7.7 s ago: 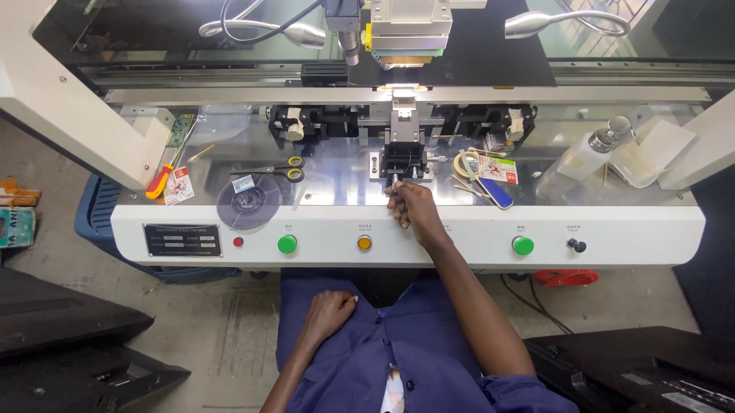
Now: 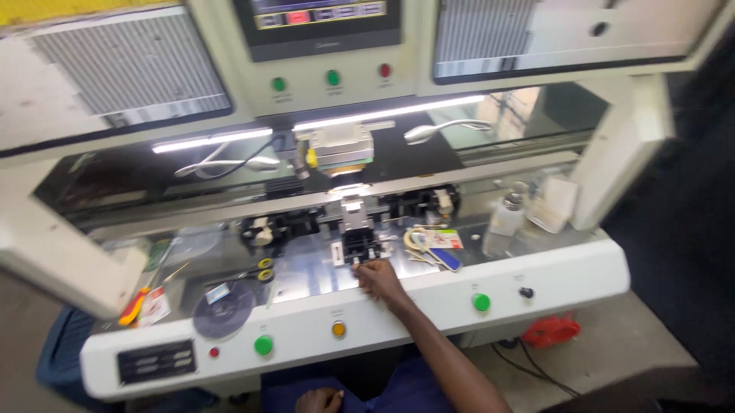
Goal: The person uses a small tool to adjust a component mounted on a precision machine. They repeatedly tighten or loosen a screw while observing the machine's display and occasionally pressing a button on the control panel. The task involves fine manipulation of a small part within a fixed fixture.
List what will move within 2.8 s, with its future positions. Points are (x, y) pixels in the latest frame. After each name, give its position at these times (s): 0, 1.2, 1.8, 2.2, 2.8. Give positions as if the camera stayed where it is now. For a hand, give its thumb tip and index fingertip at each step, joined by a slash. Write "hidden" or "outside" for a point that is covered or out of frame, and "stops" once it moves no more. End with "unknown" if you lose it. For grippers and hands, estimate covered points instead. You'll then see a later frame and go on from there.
left hand: (344, 392)/(339, 403) (331, 397)/outside (330, 396)/outside stops

